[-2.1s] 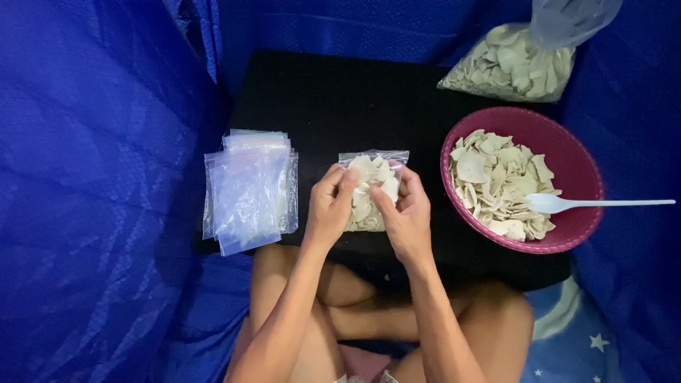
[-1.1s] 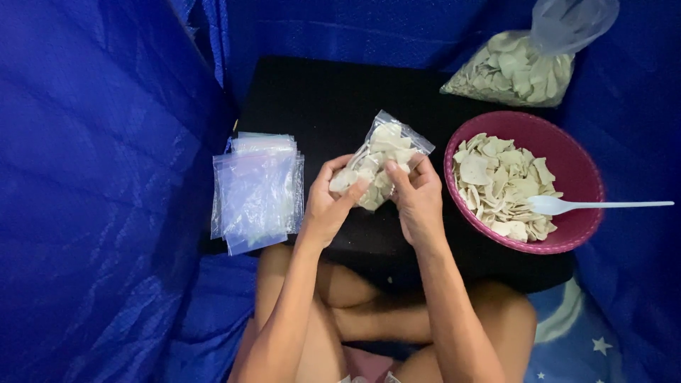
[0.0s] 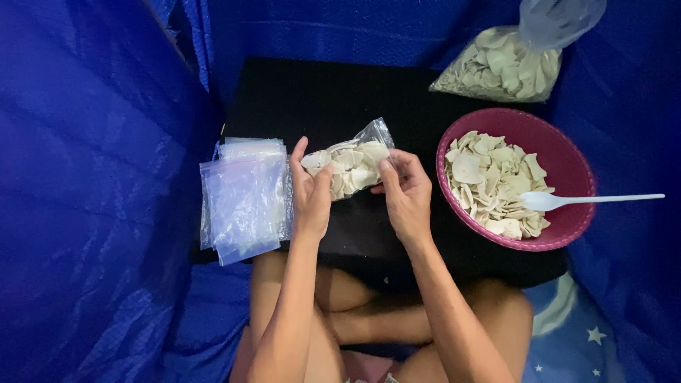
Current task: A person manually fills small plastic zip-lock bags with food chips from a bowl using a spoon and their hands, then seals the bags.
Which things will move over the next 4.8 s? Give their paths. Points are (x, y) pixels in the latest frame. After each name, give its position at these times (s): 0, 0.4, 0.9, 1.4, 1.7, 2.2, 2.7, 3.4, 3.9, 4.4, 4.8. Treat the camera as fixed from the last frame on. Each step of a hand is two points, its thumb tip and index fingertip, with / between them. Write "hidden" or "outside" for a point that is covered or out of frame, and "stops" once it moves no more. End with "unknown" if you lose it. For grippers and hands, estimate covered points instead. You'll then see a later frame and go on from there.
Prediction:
small zip-lock bag of chips: (351, 163) (350, 169) (350, 172) (353, 174) (363, 172) (368, 184) (368, 193) (369, 176) stops
left hand: (332, 163)/(307, 138) (315, 159)/(303, 142) (330, 161)/(305, 139) (337, 165)/(310, 141) (349, 169)/(344, 163) (358, 178)/(360, 167) (362, 178)/(360, 159) (366, 184)/(356, 159) stops
right hand: (381, 162)/(384, 150) (399, 143)/(379, 149) (387, 159)/(374, 171) (386, 170)/(384, 181) (397, 151)/(389, 152) (396, 158)/(395, 165) (390, 177)/(384, 170) (393, 134)/(391, 135) (390, 133)/(390, 129) (392, 140)/(388, 131) (378, 155)/(374, 150)

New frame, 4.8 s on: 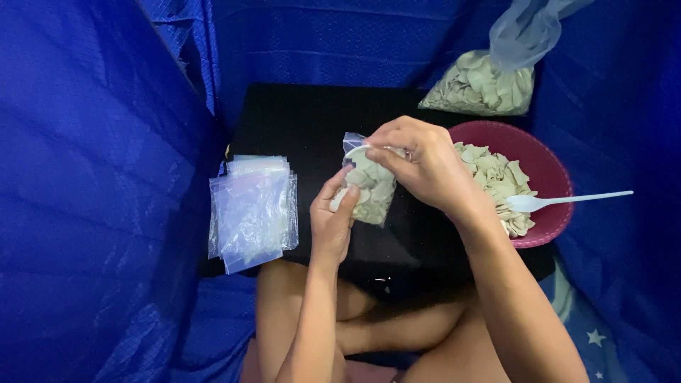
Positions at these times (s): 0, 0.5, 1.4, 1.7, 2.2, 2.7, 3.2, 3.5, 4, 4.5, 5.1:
small zip-lock bag of chips: (369, 181) (372, 188) (345, 178) (350, 179) (342, 180) (337, 187) (343, 184) (343, 186) (344, 191) (348, 185) (355, 191)
left hand: (361, 189)/(350, 165) (375, 199)/(363, 172) (348, 190)/(341, 180) (354, 187)/(344, 183) (353, 190)/(340, 180) (341, 171)/(329, 166) (331, 165)/(308, 146) (328, 176)/(323, 179) (331, 160)/(332, 168) (331, 160)/(333, 163) (354, 206)/(330, 172)
right hand: (374, 156)/(370, 152) (374, 157)/(374, 165) (376, 175)/(385, 146) (360, 194)/(359, 179) (356, 209)/(365, 176) (353, 211)/(367, 170) (357, 210)/(367, 173) (358, 210)/(369, 174) (355, 214)/(364, 176) (372, 201)/(384, 167) (379, 199)/(391, 168)

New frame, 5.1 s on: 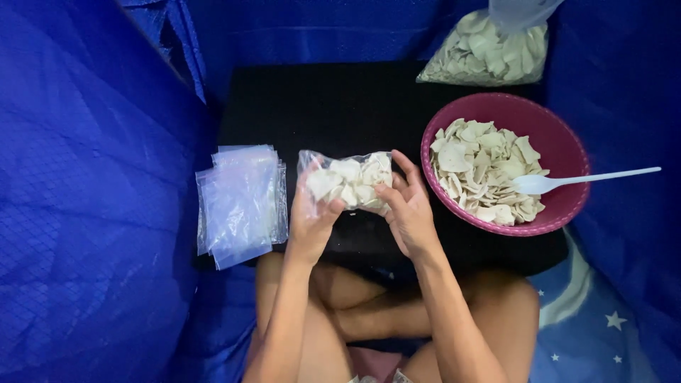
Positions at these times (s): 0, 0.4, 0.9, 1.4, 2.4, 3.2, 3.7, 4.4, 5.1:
small zip-lock bag of chips: (347, 183) (338, 189) (339, 187) (337, 194) (338, 193) (340, 186) (337, 189) (348, 195) (345, 200)
left hand: (340, 204)/(320, 162) (348, 192)/(330, 166) (285, 174)/(291, 154) (303, 183)/(311, 173) (308, 174)/(306, 167) (316, 154)/(302, 131) (357, 196)/(342, 166) (327, 189)/(338, 171) (317, 186)/(339, 176)
right hand: (374, 191)/(388, 155) (364, 202)/(379, 161) (361, 201)/(371, 175) (359, 206)/(368, 178) (359, 204)/(368, 176) (357, 202)/(371, 190) (352, 211)/(364, 177) (366, 199)/(368, 188) (353, 209)/(358, 183)

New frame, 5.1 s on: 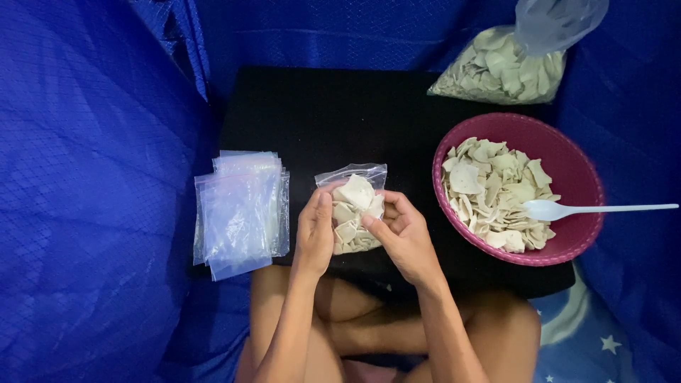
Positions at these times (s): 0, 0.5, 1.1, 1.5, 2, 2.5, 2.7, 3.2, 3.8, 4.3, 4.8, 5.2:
small zip-lock bag of chips: (354, 210) (354, 209) (354, 209) (354, 209) (353, 211) (352, 210) (353, 210) (362, 198) (342, 213) (331, 219) (304, 210) (328, 222)
left hand: (327, 195)/(350, 185) (323, 195)/(353, 185) (322, 197)/(351, 186) (321, 198)/(350, 186) (322, 197)/(350, 187) (321, 197)/(352, 187) (322, 197)/(352, 188) (312, 192)/(346, 184) (316, 216)/(308, 196) (319, 224)/(304, 196) (279, 219)/(271, 193) (304, 229)/(294, 202)
right hand: (362, 219)/(368, 192) (364, 218)/(369, 191) (363, 218)/(369, 191) (364, 218)/(369, 191) (364, 218)/(367, 192) (364, 219)/(368, 194) (365, 218)/(368, 194) (380, 203)/(377, 178) (400, 208)/(391, 174) (358, 223)/(353, 205) (361, 237)/(363, 232) (373, 211)/(372, 206)

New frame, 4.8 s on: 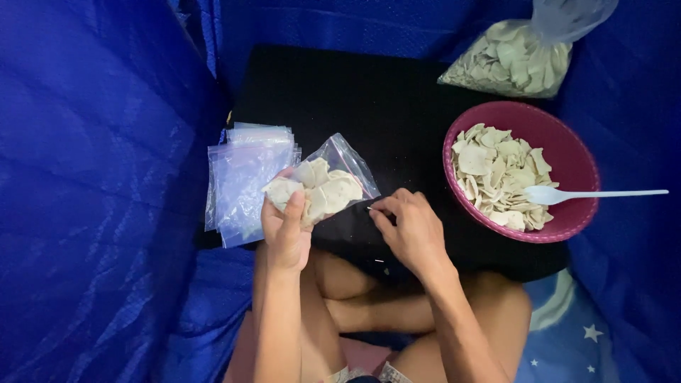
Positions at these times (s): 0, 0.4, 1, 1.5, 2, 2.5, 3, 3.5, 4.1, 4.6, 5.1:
small zip-lock bag of chips: (322, 186) (344, 200) (360, 201) (350, 199) (361, 201) (353, 201) (349, 190) (364, 190) (360, 165) (361, 177) (362, 178)
left hand: (300, 191)/(292, 169) (322, 203)/(311, 180) (338, 199)/(326, 189) (328, 193)/(324, 186) (340, 204)/(329, 186) (337, 197)/(324, 178) (320, 189)/(324, 178) (364, 180)/(359, 175) (363, 168)/(347, 147) (361, 168)/(358, 159) (363, 165)/(361, 157)
right hand: (373, 216)/(375, 212) (391, 185)/(391, 180) (391, 180)/(388, 187) (392, 192)/(382, 193) (399, 178)/(395, 170) (408, 172)/(402, 170) (373, 180)/(380, 165) (399, 163)/(394, 152) (382, 170)/(383, 159) (375, 172)/(377, 163) (370, 181)/(381, 158)

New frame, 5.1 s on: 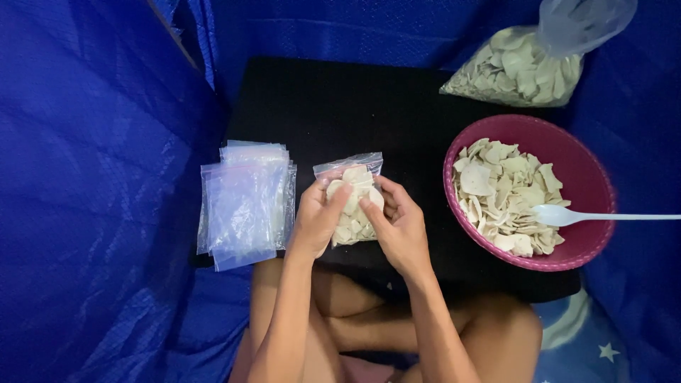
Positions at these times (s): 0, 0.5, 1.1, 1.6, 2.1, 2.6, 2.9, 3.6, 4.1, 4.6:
small zip-lock bag of chips: (352, 199) (337, 184) (332, 184) (332, 186) (334, 186) (337, 186) (343, 187) (409, 228) (404, 227) (391, 217)
left hand: (352, 186)/(351, 176) (334, 180)/(328, 163) (315, 170)/(298, 150) (319, 173)/(294, 156) (322, 177)/(295, 159) (346, 184)/(303, 157) (343, 192)/(306, 151) (420, 242)/(413, 191) (417, 242)/(409, 193) (408, 229)/(396, 183)
right hand: (360, 203)/(372, 177) (366, 204)/(377, 176) (379, 200)/(374, 178) (343, 231)/(374, 176) (345, 229)/(374, 177) (347, 228)/(377, 181) (446, 240)/(449, 218) (501, 208)/(500, 199) (426, 191)/(412, 183) (467, 207)/(459, 188)

